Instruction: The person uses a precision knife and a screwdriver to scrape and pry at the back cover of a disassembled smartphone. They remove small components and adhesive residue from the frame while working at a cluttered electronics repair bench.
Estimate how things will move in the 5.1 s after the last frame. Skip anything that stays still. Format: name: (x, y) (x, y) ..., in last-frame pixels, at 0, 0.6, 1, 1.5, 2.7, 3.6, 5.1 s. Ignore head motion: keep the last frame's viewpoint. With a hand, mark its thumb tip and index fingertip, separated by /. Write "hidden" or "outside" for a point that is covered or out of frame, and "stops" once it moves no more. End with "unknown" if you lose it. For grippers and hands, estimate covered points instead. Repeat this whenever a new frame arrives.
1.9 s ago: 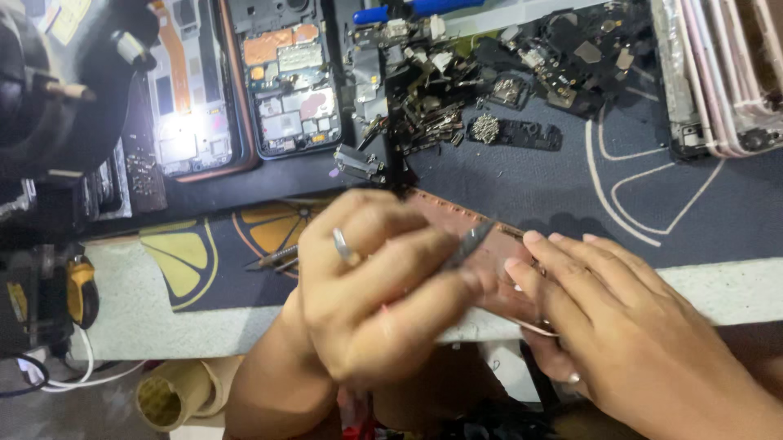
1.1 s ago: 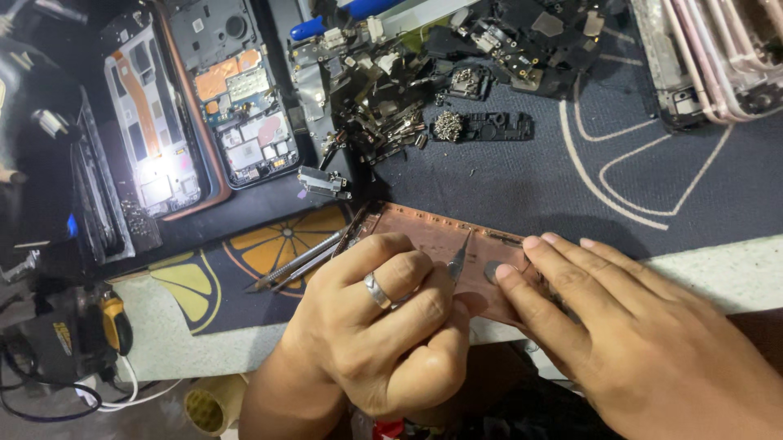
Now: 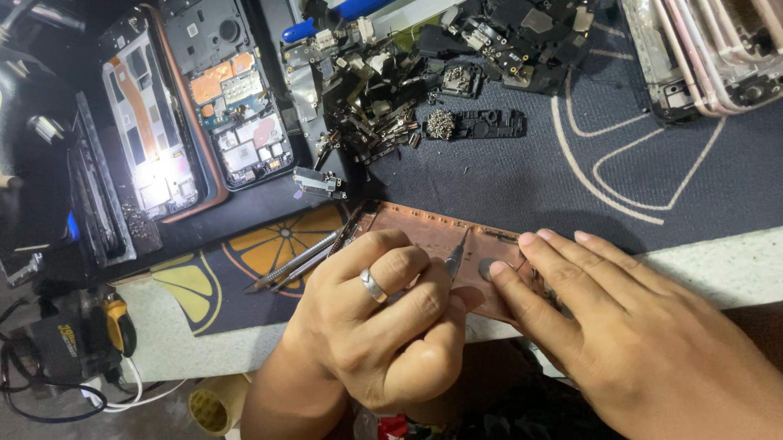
rose-gold phone back cover: (443, 257) (443, 255) (444, 255) (447, 256) (458, 260) (440, 281) (419, 270)
silver precision screwdriver with red cap: (449, 274) (444, 272) (437, 276) (443, 274) (430, 283) hidden (227, 260)
left hand: (470, 296)/(445, 313) (460, 330)/(455, 298) (464, 307)/(472, 282) (468, 306)/(489, 261) (435, 306)/(437, 297) (393, 267)/(376, 270) (242, 208)/(207, 235)
right hand: (550, 328)/(514, 267) (557, 335)/(517, 271) (561, 337)/(512, 266) (538, 355)/(507, 278) (529, 326)/(533, 254) (469, 248)/(465, 230) (397, 123)/(382, 112)

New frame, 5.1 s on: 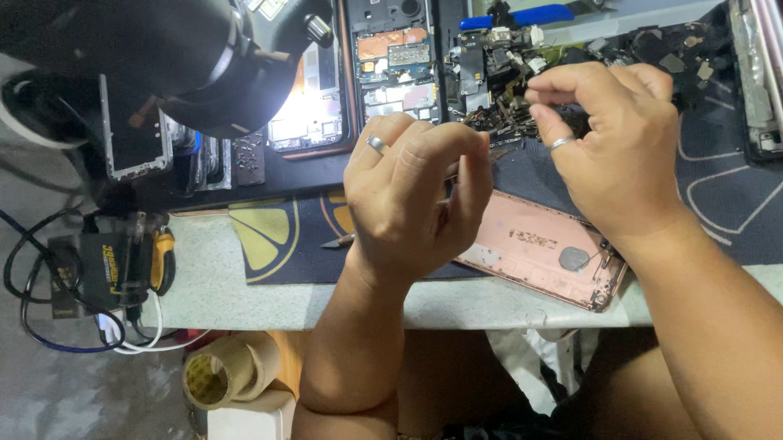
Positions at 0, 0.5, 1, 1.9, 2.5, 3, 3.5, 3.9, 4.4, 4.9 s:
rose-gold phone back cover: (529, 242) (529, 242) (529, 242) (559, 244) (526, 240) stops
silver precision screwdriver with red cap: (455, 171) (477, 170) (481, 171) (589, 231) (598, 232) (605, 233) (604, 229) stops
left hand: (476, 132)/(472, 139) (492, 135)/(486, 143) (490, 137)/(482, 144) (584, 250)/(613, 229) (594, 262)/(631, 246) (595, 262)/(638, 246) (605, 263)/(629, 247) (602, 277)/(623, 238) (603, 262)/(626, 231) (600, 274)/(629, 239)
right hand: (543, 115)/(545, 100) (528, 157)/(535, 139) (593, 131)/(581, 112) (618, 308)/(612, 255) (619, 324)/(607, 262) (624, 326)/(603, 262) (621, 318)/(606, 259) (614, 326)/(608, 263) (618, 323)/(609, 259) (627, 319)/(609, 259)

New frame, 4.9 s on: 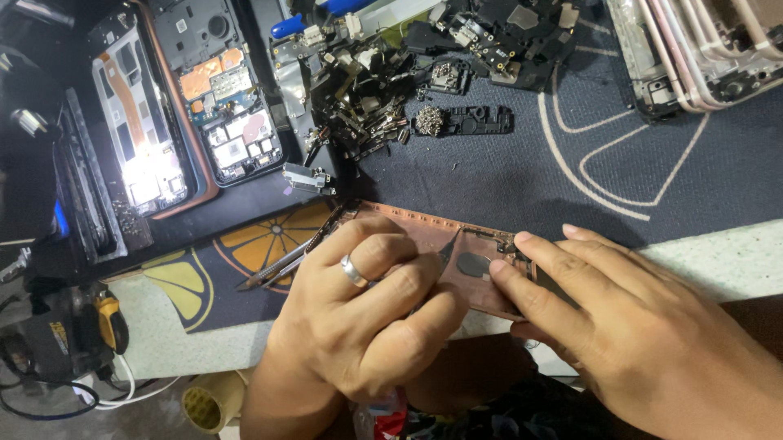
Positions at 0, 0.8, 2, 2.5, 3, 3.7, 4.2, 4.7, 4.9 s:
rose-gold phone back cover: (425, 249) (425, 252) (421, 272) (421, 272) (413, 261) (403, 255) stops
silver precision screwdriver with red cap: (437, 266) (431, 274) (385, 278) (324, 269) (383, 280) (438, 293) (454, 292) (458, 286) (462, 275)
left hand: (449, 319)/(455, 285) (453, 302)/(466, 273) (414, 304)/(399, 282) (366, 282)/(328, 266) (418, 287)/(390, 284) (454, 311)/(460, 321) (466, 300)/(476, 320) (472, 305)/(483, 315) (474, 327)/(488, 323)
right hand: (541, 330)/(512, 264) (527, 334)/(510, 265) (481, 228)/(456, 205) (462, 175)/(471, 153) (505, 324)/(510, 249) (532, 297)/(507, 259) stops

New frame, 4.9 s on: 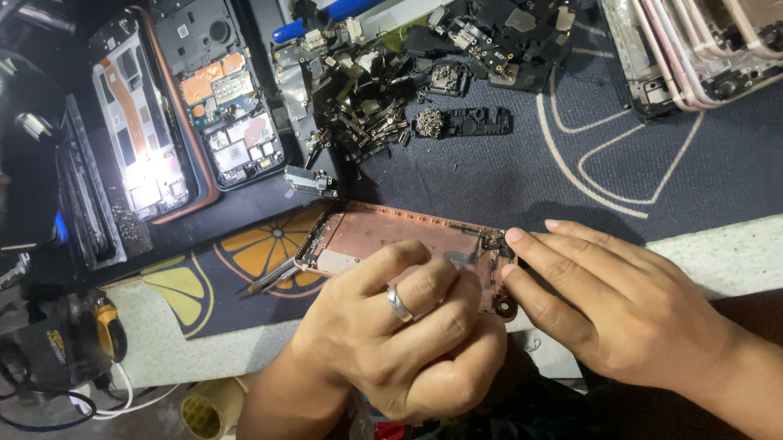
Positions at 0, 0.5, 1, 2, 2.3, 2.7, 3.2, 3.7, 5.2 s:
rose-gold phone back cover: (407, 253) (407, 252) (407, 253) (408, 252) (409, 256) (396, 266) (358, 287) (358, 287) (398, 265)
silver precision screwdriver with red cap: (467, 275) (469, 275) (466, 277) (458, 282) (450, 285) (423, 301) (363, 288) (359, 283) (465, 296)
left hand: (480, 326)/(495, 321) (482, 327)/(497, 314) (481, 327)/(504, 316) (472, 311)/(494, 301) (458, 309)/(473, 306) (442, 320)/(441, 327) (398, 297)/(372, 295) (386, 293)/(366, 282) (477, 349)/(490, 335)
right hand: (533, 297)/(512, 261) (531, 297)/(510, 261) (533, 298)/(512, 262) (533, 301)/(511, 263) (531, 300)/(511, 267) (507, 301)/(514, 264) (453, 156)/(449, 150) (493, 300)/(519, 234) (510, 334)/(490, 261)

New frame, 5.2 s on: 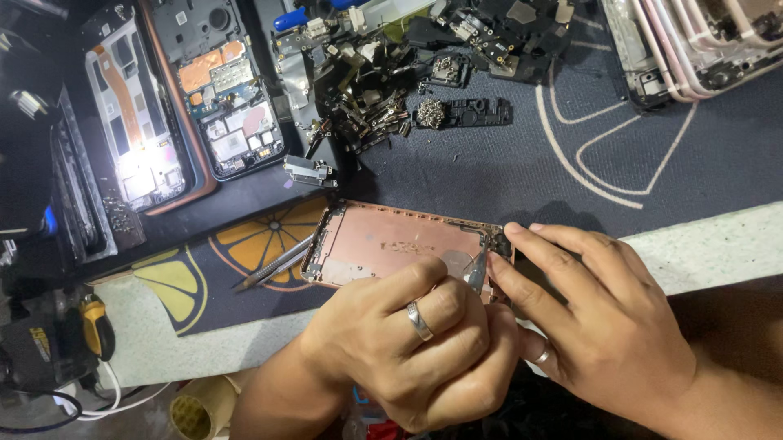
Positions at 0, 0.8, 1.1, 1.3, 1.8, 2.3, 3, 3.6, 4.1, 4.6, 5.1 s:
rose-gold phone back cover: (407, 252) (413, 252) (394, 252) (356, 256) (326, 249) (308, 261) (288, 247) (288, 249) (295, 248) (314, 250) (306, 245)
silver precision screwdriver with red cap: (473, 284) (471, 280) (449, 287) (388, 280) (283, 329) (236, 367) (174, 417) (331, 315) (340, 271) (290, 265) (326, 225)
left hand: (486, 335)/(499, 321) (483, 329)/(500, 318) (458, 321)/(480, 306) (418, 300)/(396, 295) (269, 344)/(265, 354) (276, 293)/(273, 278) (117, 397)/(95, 401) (377, 327)/(304, 354) (357, 274)/(319, 316) (305, 279)/(234, 287) (360, 227)/(288, 218)
right hand: (513, 324)/(495, 251) (508, 319)/(493, 248) (489, 315)/(478, 247) (461, 306)/(452, 245) (455, 295)/(439, 227) (442, 291)/(427, 226) (413, 295)/(403, 228) (416, 292)/(404, 231) (423, 297)/(409, 238) (435, 298)/(412, 238) (429, 281)/(415, 232)

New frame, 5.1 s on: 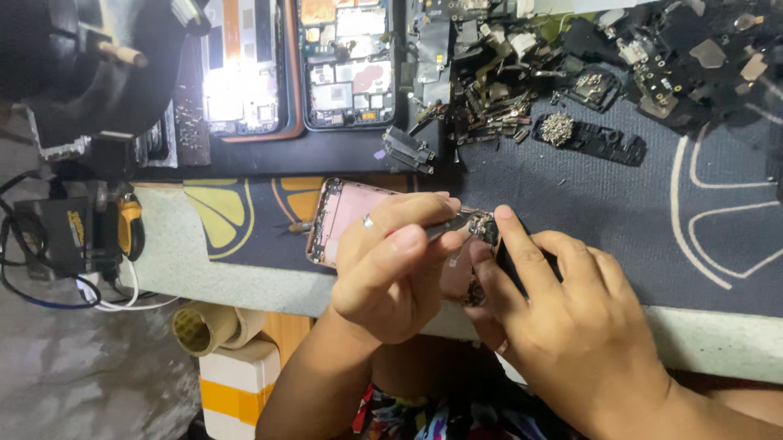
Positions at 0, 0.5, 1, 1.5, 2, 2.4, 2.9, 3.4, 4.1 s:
silver precision screwdriver with red cap: (436, 231) (458, 222) (442, 317) (450, 293) (441, 296) (459, 294) (453, 294) (446, 290) (417, 290)
left hand: (456, 235)/(417, 223) (473, 231)/(481, 209) (465, 315)/(430, 349) (458, 310)/(429, 328) (451, 299)/(422, 336) (473, 332)/(444, 352) (454, 307)/(426, 347) (454, 289)/(428, 333) (421, 310)/(375, 337)
right hand: (485, 295)/(488, 245) (484, 296)/(490, 252) (481, 303)/(489, 245) (482, 308)/(486, 248) (484, 308)/(485, 249) (490, 308)/(489, 248) (483, 311)/(488, 249) stops

